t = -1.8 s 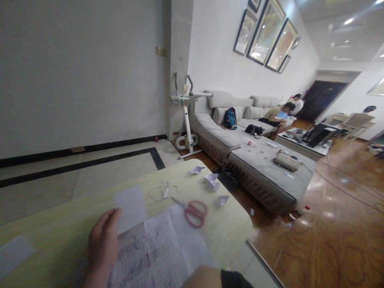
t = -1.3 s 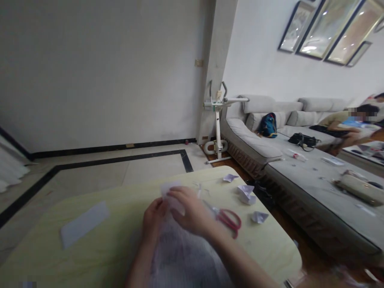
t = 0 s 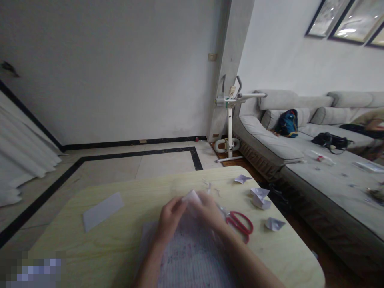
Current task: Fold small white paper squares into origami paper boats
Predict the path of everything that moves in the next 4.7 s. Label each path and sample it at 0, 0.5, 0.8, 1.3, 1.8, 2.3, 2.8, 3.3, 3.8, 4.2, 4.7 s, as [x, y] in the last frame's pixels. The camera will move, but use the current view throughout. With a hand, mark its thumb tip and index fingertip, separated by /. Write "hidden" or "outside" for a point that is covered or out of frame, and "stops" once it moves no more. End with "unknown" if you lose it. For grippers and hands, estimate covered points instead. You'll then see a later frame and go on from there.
small white paper square: [191, 199] [191, 206] [191, 207] [192, 210] [193, 210] [191, 209] stops
right hand: [191, 199]/[190, 202] [192, 197]/[189, 201] [193, 196]/[191, 201] [192, 199]/[191, 203] [193, 199]/[191, 204] [192, 199]/[192, 205] [192, 200]/[191, 205] [194, 198]/[196, 207] [193, 198]/[194, 208] [195, 198]/[198, 209] [198, 199]/[198, 208]

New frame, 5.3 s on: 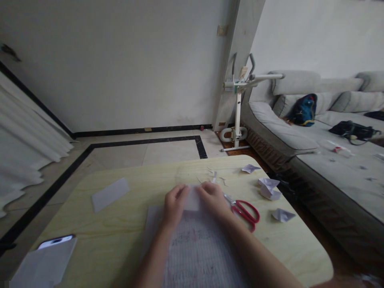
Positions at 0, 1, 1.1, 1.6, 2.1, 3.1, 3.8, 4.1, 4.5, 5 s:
small white paper square: [193, 198] [193, 199] [191, 197] [191, 197] [193, 198] [195, 187] [195, 188] [195, 190] stops
left hand: [189, 188]/[190, 191] [189, 187]/[191, 190] [188, 187]/[190, 191] [188, 188]/[189, 190] [190, 188]/[190, 192] [192, 190]/[189, 181] stops

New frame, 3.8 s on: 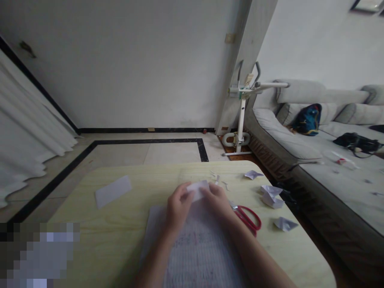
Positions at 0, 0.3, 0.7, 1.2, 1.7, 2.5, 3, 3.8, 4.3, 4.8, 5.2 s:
small white paper square: [198, 190] [198, 192] [196, 193] [197, 193] [197, 193] [196, 192] [194, 189] [195, 196] [196, 199] [195, 197] [194, 196]
left hand: [194, 192]/[190, 183] [192, 192]/[189, 182] [190, 191]/[188, 182] [190, 191]/[190, 184] [190, 190]/[189, 182] [196, 193]/[197, 192] [193, 191]/[194, 192] [194, 191]/[192, 197] [197, 193]/[199, 195] [196, 192]/[198, 197] [196, 193]/[197, 199]
right hand: [202, 188]/[199, 192] [200, 190]/[199, 191] [199, 192]/[199, 194] [200, 192]/[199, 194] [203, 186]/[203, 196] [205, 186]/[203, 195] [205, 185]/[204, 196] [203, 188]/[203, 194] [202, 190]/[204, 197] [200, 191]/[202, 201] [200, 190]/[201, 200]

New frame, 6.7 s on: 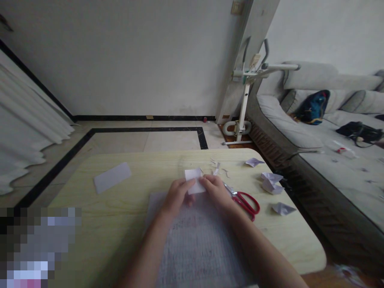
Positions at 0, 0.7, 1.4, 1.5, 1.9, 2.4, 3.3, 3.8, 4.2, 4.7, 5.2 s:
left hand: [195, 180]/[196, 191] [193, 178]/[194, 185] [178, 170]/[188, 185] [186, 173]/[187, 183] [192, 177]/[193, 182] [192, 177]/[192, 183] [192, 177]/[192, 183] [194, 178]/[194, 185] [192, 177]/[192, 185] stops
right hand: [199, 178]/[201, 188] [199, 179]/[199, 190] [202, 177]/[205, 182] [202, 175]/[205, 183] [200, 177]/[203, 186] [199, 178]/[202, 188] [200, 178]/[200, 181] stops

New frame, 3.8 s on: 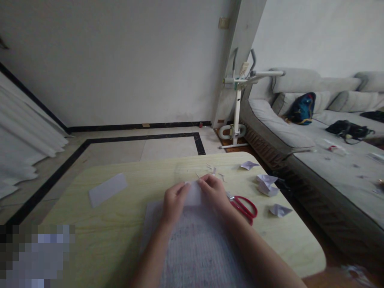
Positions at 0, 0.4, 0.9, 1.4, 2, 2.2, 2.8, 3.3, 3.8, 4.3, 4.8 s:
small white paper square: [193, 194] [192, 193] [192, 193] [191, 193] [191, 194] [193, 194] [188, 191] [188, 189] [188, 182] [180, 180] [181, 178]
left hand: [190, 185]/[190, 192] [189, 184]/[189, 192] [189, 184]/[189, 191] [188, 184]/[188, 190] [189, 184]/[188, 191] [191, 185]/[191, 192] [187, 184]/[186, 192] [187, 184]/[185, 192] [186, 176]/[186, 182] [181, 178]/[182, 173] [181, 177]/[184, 174]
right hand: [199, 180]/[201, 185] [197, 181]/[200, 185] [197, 181]/[201, 185] [197, 181]/[199, 186] [198, 185]/[200, 193] [199, 185]/[201, 192] [195, 187]/[196, 196] [195, 185]/[194, 193] [194, 175]/[194, 183] [188, 176]/[187, 183] [188, 177]/[188, 184]

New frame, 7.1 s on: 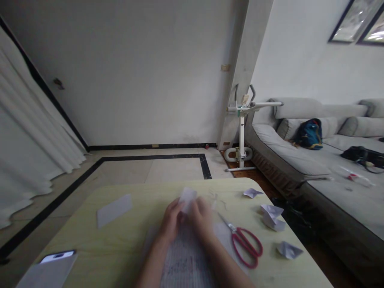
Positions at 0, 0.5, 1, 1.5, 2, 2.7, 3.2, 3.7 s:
left hand: [187, 203]/[189, 203] [186, 203]/[183, 208] [185, 204]/[183, 209] [186, 203]/[183, 210] [188, 203]/[184, 209] [189, 206]/[188, 205] stops

